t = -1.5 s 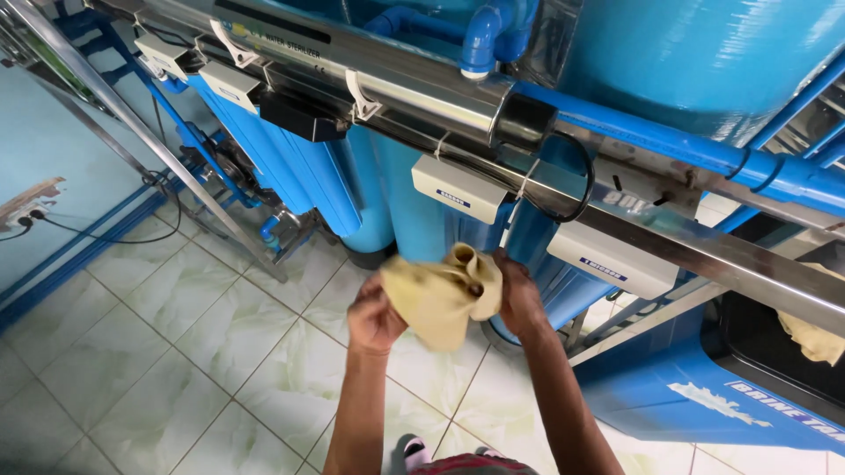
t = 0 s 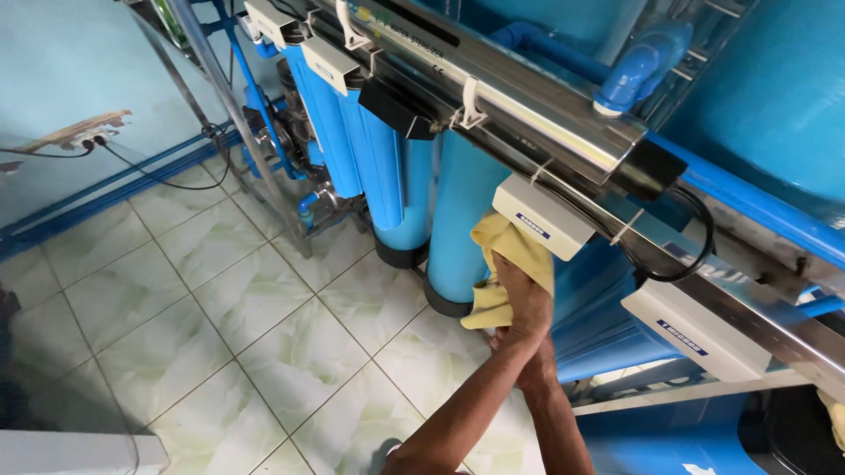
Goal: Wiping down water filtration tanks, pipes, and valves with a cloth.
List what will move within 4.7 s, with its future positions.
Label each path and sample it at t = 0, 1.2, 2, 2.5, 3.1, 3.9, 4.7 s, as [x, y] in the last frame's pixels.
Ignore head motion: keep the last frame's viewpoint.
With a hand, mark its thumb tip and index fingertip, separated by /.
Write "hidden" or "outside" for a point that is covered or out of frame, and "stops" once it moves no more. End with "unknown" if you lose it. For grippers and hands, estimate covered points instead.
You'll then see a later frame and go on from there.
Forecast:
yellow cleaning cloth: [503, 264] [430, 314] [372, 176] [366, 146] [346, 140] [343, 146] [350, 148]
left hand: [544, 257]/[523, 233] [416, 286]/[434, 277] [352, 192]/[361, 171] [347, 151]/[355, 130] [338, 146]/[348, 130] [336, 163]/[346, 145] [348, 169]/[358, 155]
right hand: [521, 321]/[511, 319] [439, 271]/[432, 252] [394, 140]/[405, 120] [395, 115]/[398, 108] [370, 122]/[373, 106] [357, 118]/[354, 101] [362, 115]/[359, 97]

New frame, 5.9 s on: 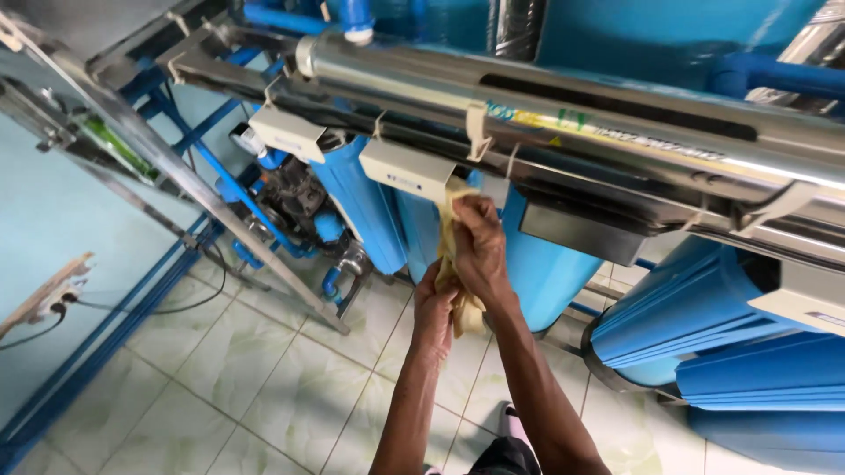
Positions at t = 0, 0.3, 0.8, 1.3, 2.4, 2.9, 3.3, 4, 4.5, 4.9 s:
yellow cleaning cloth: [453, 261] [458, 255] [437, 269] [398, 272] [441, 259] [466, 254] [472, 260] [349, 280] [315, 220] [308, 212]
left hand: [459, 282]/[455, 252] [450, 288]/[448, 262] [426, 297]/[421, 267] [390, 302]/[389, 273] [423, 293]/[418, 268] [456, 286]/[447, 260] [456, 295]/[453, 272] [350, 308]/[348, 289] [315, 239]/[315, 217] [324, 235]/[327, 210]
right hand: [462, 222]/[455, 204] [469, 220]/[467, 204] [447, 230]/[444, 214] [414, 251]/[408, 233] [456, 216]/[459, 204] [470, 193]/[473, 184] [477, 215]/[476, 198] [331, 254]/[331, 211] [306, 180]/[305, 152] [291, 181]/[290, 154]

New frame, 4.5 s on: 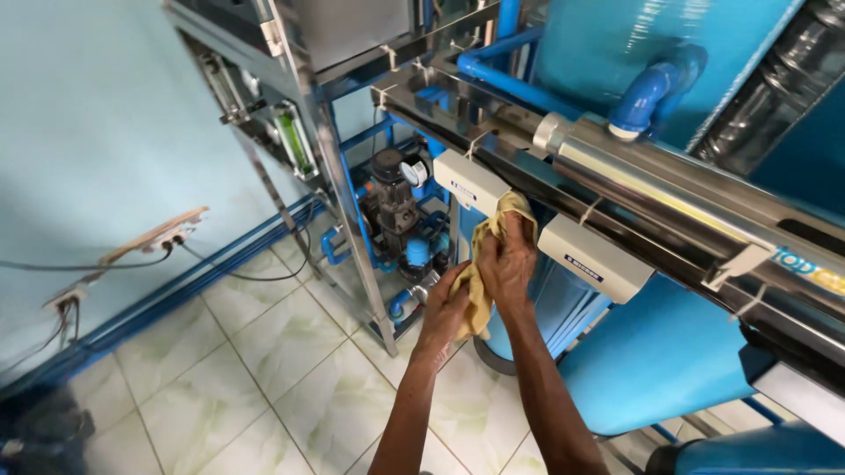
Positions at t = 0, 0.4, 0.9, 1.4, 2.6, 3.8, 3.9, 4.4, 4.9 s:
yellow cleaning cloth: [478, 270] [469, 259] [460, 260] [470, 256] [463, 268] outside outside outside outside
left hand: [468, 286]/[471, 264] [468, 282]/[477, 258] [450, 279]/[460, 255] [452, 286]/[466, 258] [465, 299]/[471, 286] [612, 464]/[614, 454] outside/[627, 471] outside outside
right hand: [490, 232]/[501, 206] [472, 227]/[482, 202] [474, 239]/[476, 218] [485, 238]/[489, 219] [466, 270]/[474, 244] outside outside outside outside

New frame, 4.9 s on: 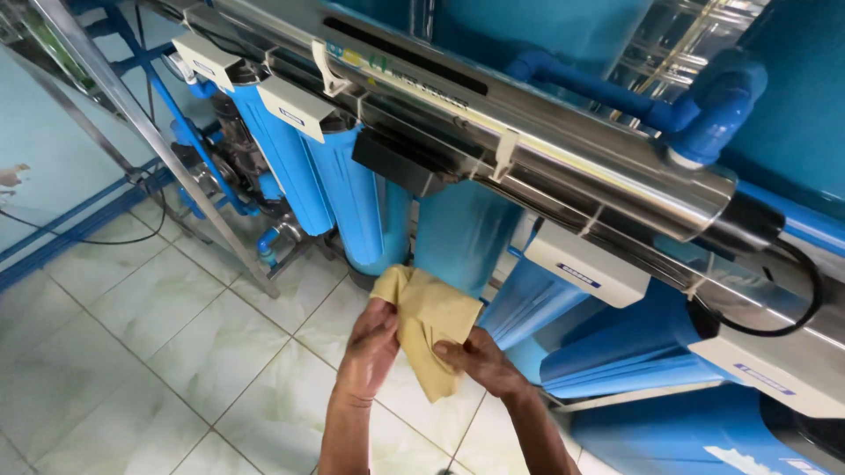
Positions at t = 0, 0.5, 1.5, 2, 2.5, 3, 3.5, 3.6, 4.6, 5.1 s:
yellow cleaning cloth: [428, 321] [421, 330] [564, 439] [669, 374] [685, 375] [656, 366] [621, 365] [621, 347] [638, 362] [636, 397]
left hand: [392, 324]/[401, 283] [378, 346]/[382, 331] [491, 415]/[502, 395] [665, 377]/[649, 349] [686, 384]/[688, 359] [675, 388]/[677, 382] [640, 396]/[638, 388] [657, 394]/[654, 387] [661, 385]/[656, 364] [616, 408]/[617, 395]
right hand: [443, 342]/[433, 335] [475, 337]/[476, 341] [684, 456]/[668, 445] [711, 348]/[723, 320] [735, 368]/[751, 341] [680, 314]/[675, 301] [636, 326]/[633, 314] [630, 316]/[625, 306] [659, 332]/[642, 317] [671, 356]/[647, 350]

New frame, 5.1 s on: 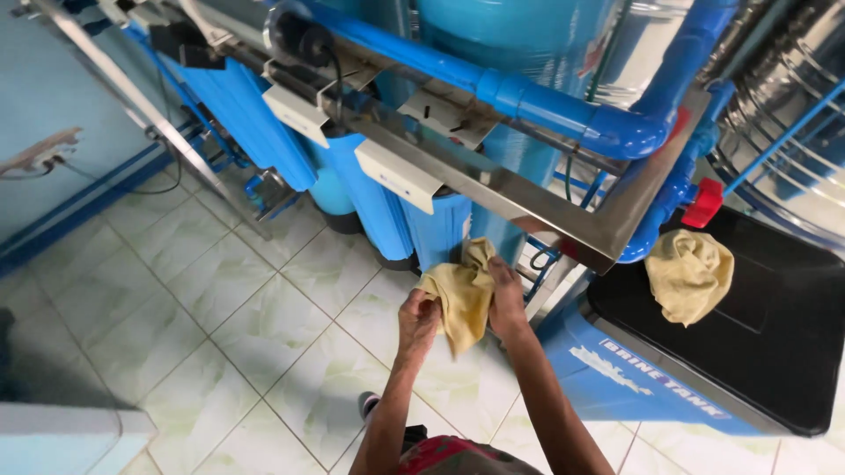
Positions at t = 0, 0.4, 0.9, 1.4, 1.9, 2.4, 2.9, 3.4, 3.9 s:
yellow cleaning cloth: [461, 294] [443, 300] [472, 348] [590, 287] [631, 208] [657, 215] [675, 214] [601, 288] [591, 262]
left hand: [440, 302]/[444, 291] [388, 296]/[403, 280] [396, 327]/[404, 309] [522, 259]/[511, 224] [664, 252]/[663, 221] [683, 226]/[683, 201] [666, 249]/[677, 214] [571, 332]/[564, 311] [610, 329]/[603, 275]
right hand: [495, 260]/[483, 257] [518, 282]/[496, 274] [559, 331]/[571, 307] [691, 267]/[712, 260] [693, 189]/[683, 159] [705, 147]/[722, 113] [709, 164]/[723, 131] [649, 270]/[668, 237] [634, 272]/[629, 220]

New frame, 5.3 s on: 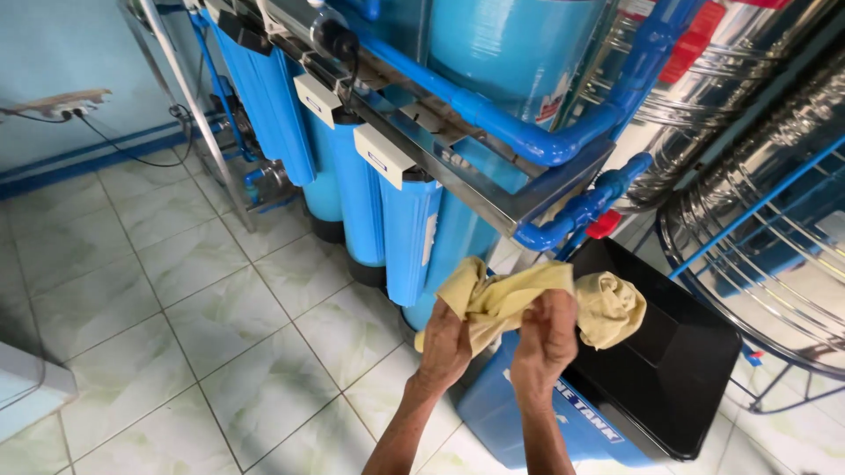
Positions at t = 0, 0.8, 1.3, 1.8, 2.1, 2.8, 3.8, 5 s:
yellow cleaning cloth: [495, 298] [546, 275] [623, 278] [625, 274] [627, 276] [626, 275] [606, 260] [592, 268]
left hand: [468, 323]/[472, 297] [538, 301]/[535, 278] [602, 255]/[593, 243] [617, 232]/[604, 236] [610, 234]/[610, 236] [605, 265]/[602, 253] [595, 265]/[579, 249] [585, 272]/[570, 260]
right hand: [528, 314]/[550, 284] [572, 275]/[576, 257] [645, 232]/[645, 212] [615, 210]/[622, 209] [636, 227]/[636, 212] [655, 245]/[660, 232] [637, 240]/[642, 219] [625, 233]/[621, 224]

